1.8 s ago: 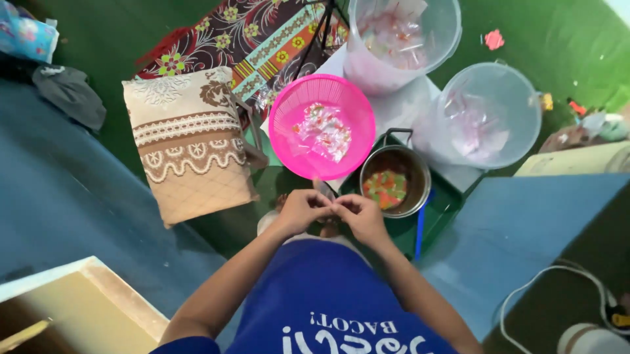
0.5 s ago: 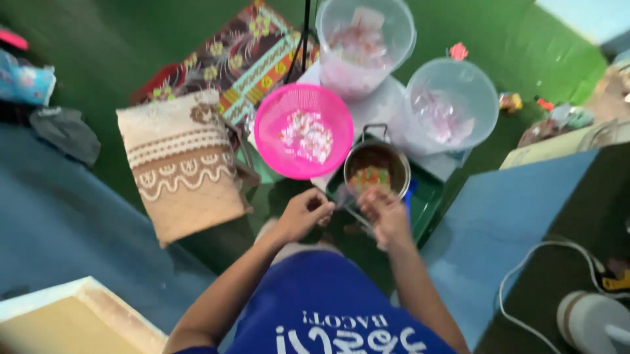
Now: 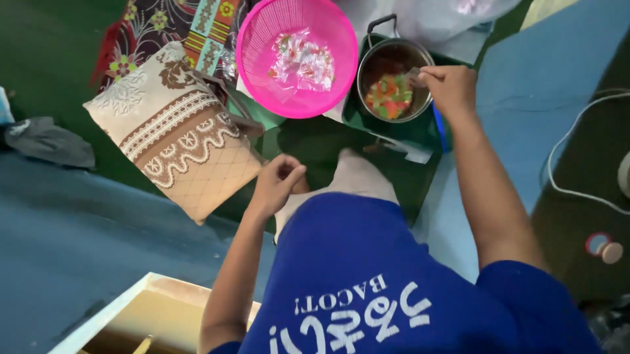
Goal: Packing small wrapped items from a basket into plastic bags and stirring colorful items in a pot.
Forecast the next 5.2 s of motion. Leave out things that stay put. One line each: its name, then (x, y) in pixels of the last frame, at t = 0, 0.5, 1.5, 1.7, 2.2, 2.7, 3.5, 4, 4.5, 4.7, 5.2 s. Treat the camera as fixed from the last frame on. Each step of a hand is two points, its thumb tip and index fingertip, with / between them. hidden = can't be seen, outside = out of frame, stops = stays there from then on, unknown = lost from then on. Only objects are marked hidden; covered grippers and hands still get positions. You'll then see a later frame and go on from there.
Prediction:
small clear plastic bag: hidden hidden hidden hidden (275, 72) (298, 108) (294, 148) (307, 142) (371, 94) (414, 38) hidden
left hand: (303, 169)/(299, 170) (266, 184)/(265, 185) (265, 67)/(265, 66) (258, 66)/(259, 65) (274, 73)/(267, 64) (287, 110)/(286, 108) (304, 169)/(302, 168) (303, 156)/(305, 153) (319, 140)/(317, 134) (306, 141)/(304, 140) (286, 140)/(286, 139)
right hand: (422, 75)/(423, 67) (487, 18)/(490, 9) (332, 128)/(328, 123) (322, 115)/(319, 111) (310, 114)/(307, 111) (304, 120)/(306, 109) (302, 163)/(301, 158) (319, 156)/(326, 134) (401, 101)/(406, 96) (442, 46)/(441, 39) outside

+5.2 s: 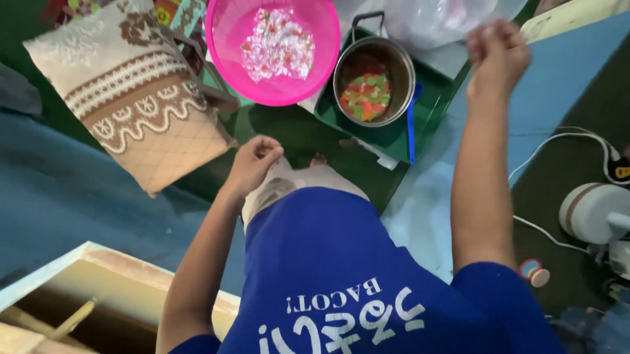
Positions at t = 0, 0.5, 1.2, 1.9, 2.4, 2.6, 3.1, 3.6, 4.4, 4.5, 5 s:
small clear plastic bag: hidden hidden hidden (283, 67) (292, 91) (292, 86) (295, 98) (334, 117) (424, 48) (443, 15) hidden
left hand: (278, 152)/(279, 151) (254, 61)/(255, 54) (255, 42)/(257, 41) (283, 74)/(284, 71) (287, 84)/(282, 86) (289, 94)/(287, 90) (289, 110)/(289, 104) (321, 128)/(320, 119) (296, 108)/(292, 101) (292, 99)/(289, 94) (290, 50)/(294, 37)
right hand: (489, 32)/(497, 21) (418, 45)/(419, 35) (295, 75)/(290, 63) (282, 64)/(286, 59) (295, 79)/(297, 77) (296, 89)/(296, 87) (311, 107)/(324, 79) (362, 115)/(357, 107) (443, 37)/(446, 30) (467, 18)/(472, 7) outside

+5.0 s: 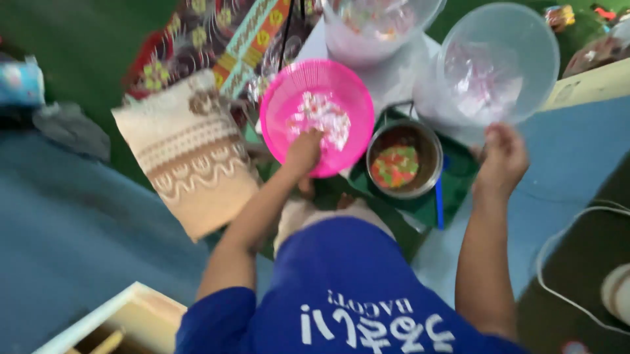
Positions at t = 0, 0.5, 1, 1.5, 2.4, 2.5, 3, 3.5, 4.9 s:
small clear plastic bag: hidden hidden hidden (352, 181) (330, 177) (335, 182) (341, 203) (338, 197) (379, 185)
left hand: (318, 153)/(322, 142) (322, 139)/(326, 134) (319, 129)/(319, 123) (336, 174)/(340, 167) (317, 178)/(317, 172) (318, 186)/(317, 177) (333, 209)/(334, 205) (335, 212)/(334, 212) (338, 214)/(334, 200)
right hand: (489, 138)/(494, 130) (394, 181)/(395, 174) (387, 195)/(384, 189) (364, 172)/(361, 155) (347, 171)/(348, 165) (349, 176)/(355, 163) (337, 202)/(345, 198) (335, 202)/(337, 202) (396, 187)/(398, 184)

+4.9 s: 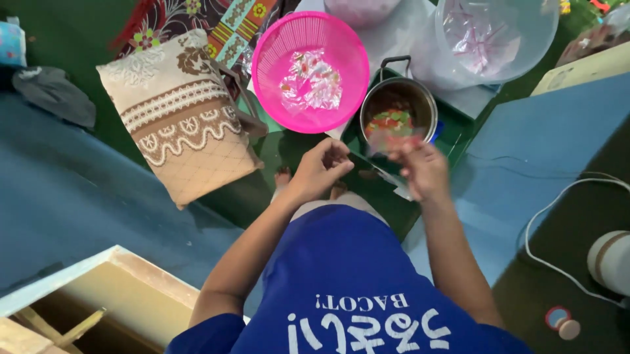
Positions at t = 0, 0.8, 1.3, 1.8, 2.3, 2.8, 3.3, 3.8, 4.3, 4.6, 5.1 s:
small clear plastic bag: (391, 142) (445, 101) (467, 115) (339, 166) (341, 172) (330, 171) (336, 162) (331, 169) (335, 161) (333, 157) (333, 167)
left hand: (351, 166)/(347, 152) (312, 164)/(309, 159) (326, 176)/(325, 169) (339, 176)/(336, 171) (336, 186)/(335, 172) (323, 171)/(323, 168) (331, 173)/(325, 163) (325, 167)/(322, 159) (327, 170)/(329, 166) (333, 175)/(328, 170) (333, 171)/(330, 175)
right hand: (408, 143)/(411, 141) (461, 111)/(464, 107) (484, 89)/(475, 94) (334, 161)/(340, 153) (330, 174)/(329, 155) (330, 173)/(331, 162) (338, 163)/(338, 156) (339, 179)/(338, 171) (340, 170)/(351, 153) (325, 176)/(333, 167) (337, 172)/(339, 169)

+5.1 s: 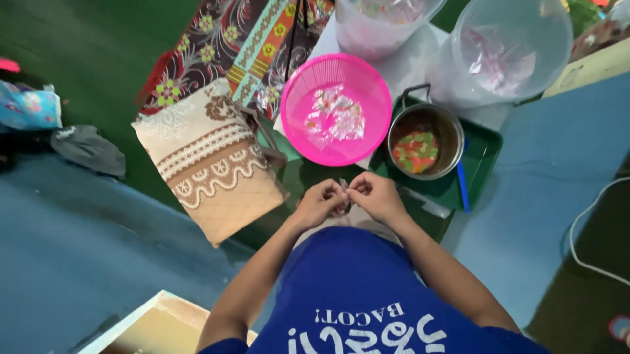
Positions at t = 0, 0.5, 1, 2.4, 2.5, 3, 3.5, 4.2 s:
small clear plastic bag: (345, 188) (347, 175) (397, 156) hidden hidden hidden hidden hidden
small clear plastic bag: hidden hidden hidden hidden hidden hidden (321, 138) (299, 187)
left hand: (344, 191)/(342, 195) (336, 185)/(338, 181) (339, 185)/(337, 180) (311, 150)/(315, 131) (310, 141)/(318, 124) (304, 132)/(305, 135) (321, 139)/(318, 145) (289, 189)/(288, 184)
right hand: (349, 192)/(350, 189) (358, 180)/(362, 161) (421, 153)/(421, 147) (385, 171)/(384, 168) (366, 185)/(365, 180) (367, 188)/(364, 179) (365, 183)/(372, 151) (312, 192)/(312, 182)

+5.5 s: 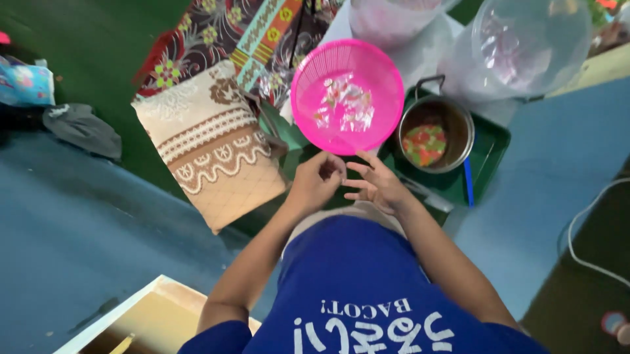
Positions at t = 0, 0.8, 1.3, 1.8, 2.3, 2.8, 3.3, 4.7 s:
small clear plastic bag: (337, 175) (437, 129) hidden hidden hidden hidden hidden hidden
small clear plastic bag: hidden hidden hidden hidden (334, 109) (355, 149) (332, 156) (323, 154)
left hand: (337, 175)/(342, 171) (367, 171)/(366, 164) (319, 138)/(319, 126) (326, 113)/(327, 115) (341, 118)/(337, 116) (344, 152)/(344, 147) (327, 165)/(331, 149) (320, 167)/(319, 168)
right hand: (358, 167)/(360, 152) (454, 134)/(455, 125) (524, 85)/(534, 77) (421, 133)/(422, 127) (386, 147)/(391, 131) (359, 153)/(365, 129) (333, 163)/(332, 157) (328, 168)/(333, 168)

